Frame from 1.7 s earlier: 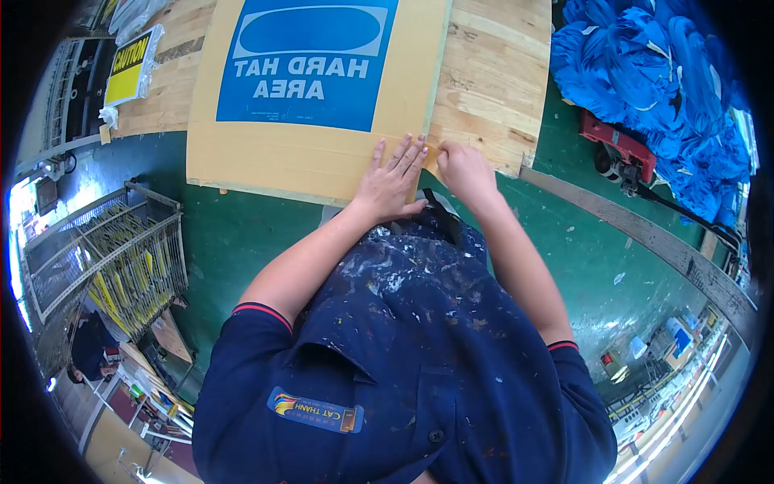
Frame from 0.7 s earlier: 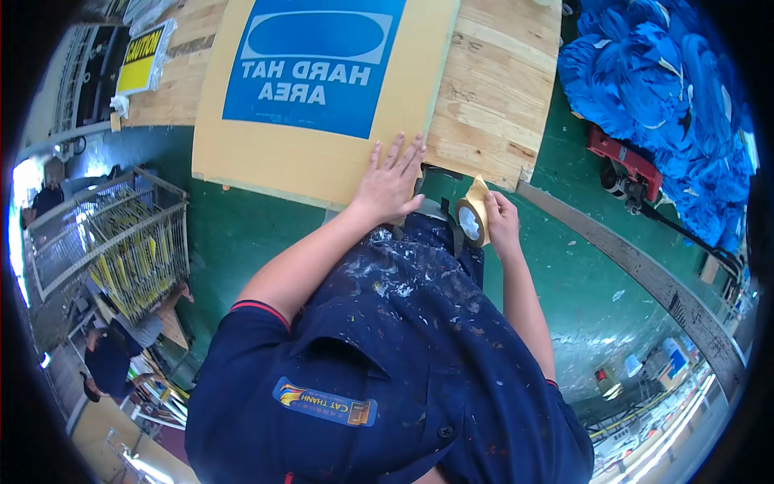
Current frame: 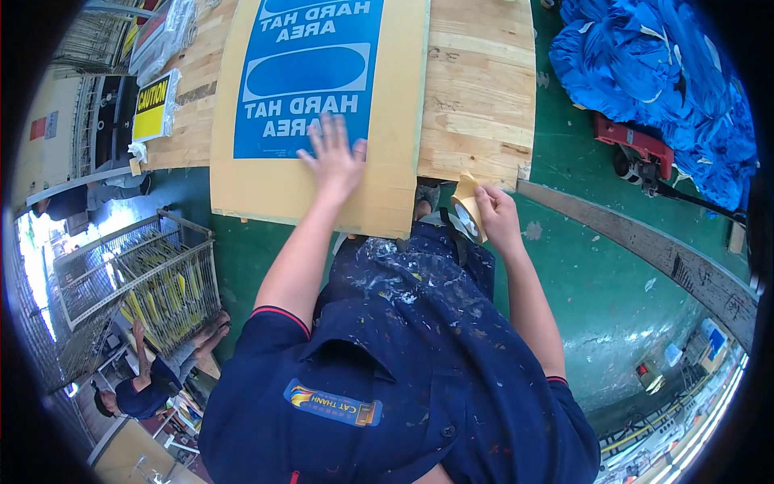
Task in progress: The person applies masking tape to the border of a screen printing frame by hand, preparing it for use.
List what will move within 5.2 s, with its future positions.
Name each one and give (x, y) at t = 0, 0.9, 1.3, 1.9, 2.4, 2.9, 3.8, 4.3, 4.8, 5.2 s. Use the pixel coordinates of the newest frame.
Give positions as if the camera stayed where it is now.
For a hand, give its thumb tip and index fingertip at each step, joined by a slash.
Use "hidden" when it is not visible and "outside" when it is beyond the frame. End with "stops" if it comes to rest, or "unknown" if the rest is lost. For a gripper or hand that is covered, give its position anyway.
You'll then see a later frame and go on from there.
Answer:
tan masking tape roll: (469, 215) (330, 205) (337, 206) (340, 205) (358, 211) (430, 161) stops
left hand: (368, 148)/(344, 121) (303, 189)/(308, 189) (314, 188)/(315, 189) (315, 180)/(317, 182) (259, 151)/(263, 154) (208, 145)/(212, 147) (211, 150)/(214, 153) (225, 154)/(206, 148) (235, 144)/(214, 142) (420, 198)/(406, 149)
right hand: (477, 190)/(472, 192) (402, 196)/(418, 177) (393, 192)/(426, 173) (410, 218)/(428, 205) (347, 219)/(362, 196) (411, 155)/(442, 151) (408, 156)/(425, 131) (409, 158)/(427, 136) (410, 157)/(427, 133) (412, 155)/(429, 140)

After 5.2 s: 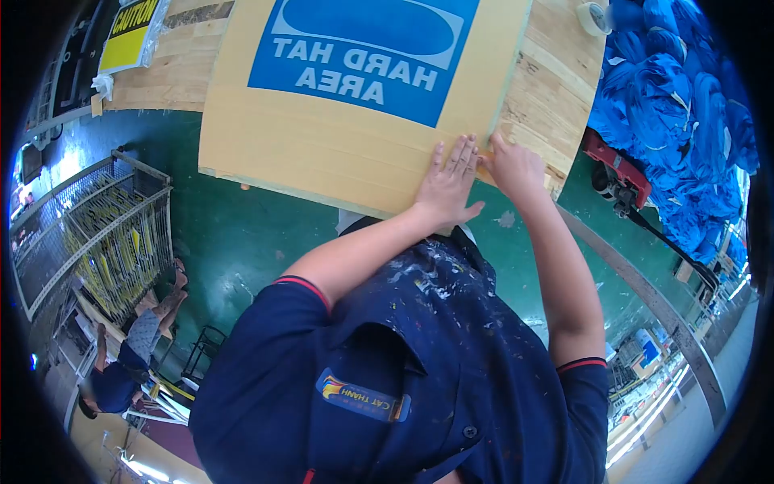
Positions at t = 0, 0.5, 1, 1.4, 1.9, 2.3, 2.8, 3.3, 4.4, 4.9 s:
tan masking tape roll: (493, 171) (509, 173) (530, 211) (504, 236) (530, 228) (540, 167) (534, 180) (453, 158) (334, 153) (402, 179)
screen printing frame with blue HARD HAT AREA stencil: (370, 12) (370, 12) (370, 12) (370, 12) (370, 12) (370, 12) outside outside outside outside
left hand: (477, 204)/(476, 151) (471, 182)/(493, 145) (475, 185)/(495, 142) (474, 195)/(489, 161) (476, 220)/(486, 185) (315, 109)/(285, 88) (252, 108)/(213, 96) (233, 115)/(209, 88) (194, 118)/(207, 100) (200, 118)/(211, 102)
right hand: (480, 160)/(498, 149) (499, 161)/(508, 165) (543, 182)/(534, 183) (522, 227)/(515, 226) (552, 223)/(544, 224) (526, 186)/(532, 160) (546, 166)/(553, 156) (423, 166)/(455, 145) (301, 174)/(299, 148) (360, 191)/(373, 169)

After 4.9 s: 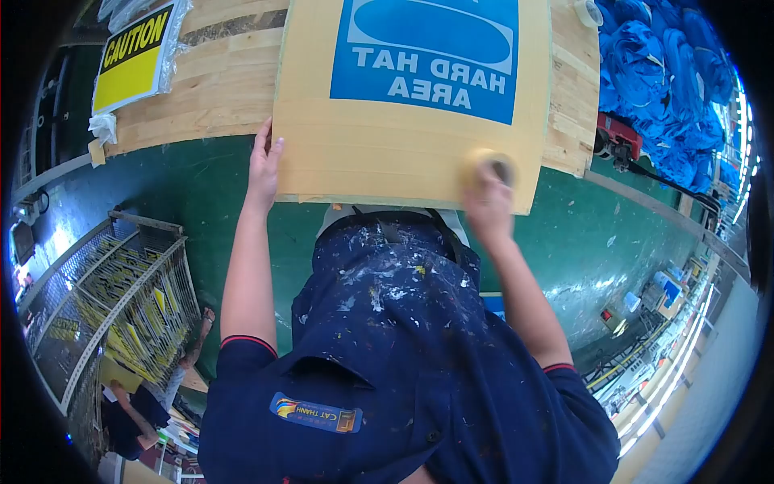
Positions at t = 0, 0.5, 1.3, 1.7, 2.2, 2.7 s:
tan masking tape roll: (491, 173) (323, 120) (575, 136) (593, 129) stops
left hand: (276, 136)/(276, 120) (256, 137)/(274, 120) (283, 133)/(269, 116) (485, 204)/(489, 173) (362, 200)/(328, 203) (466, 196)/(466, 197)
right hand: (469, 188)/(476, 167) (318, 151)/(306, 127) (569, 139)/(582, 128) (525, 173)/(545, 151) (539, 166)/(547, 145) (535, 198)/(544, 171)

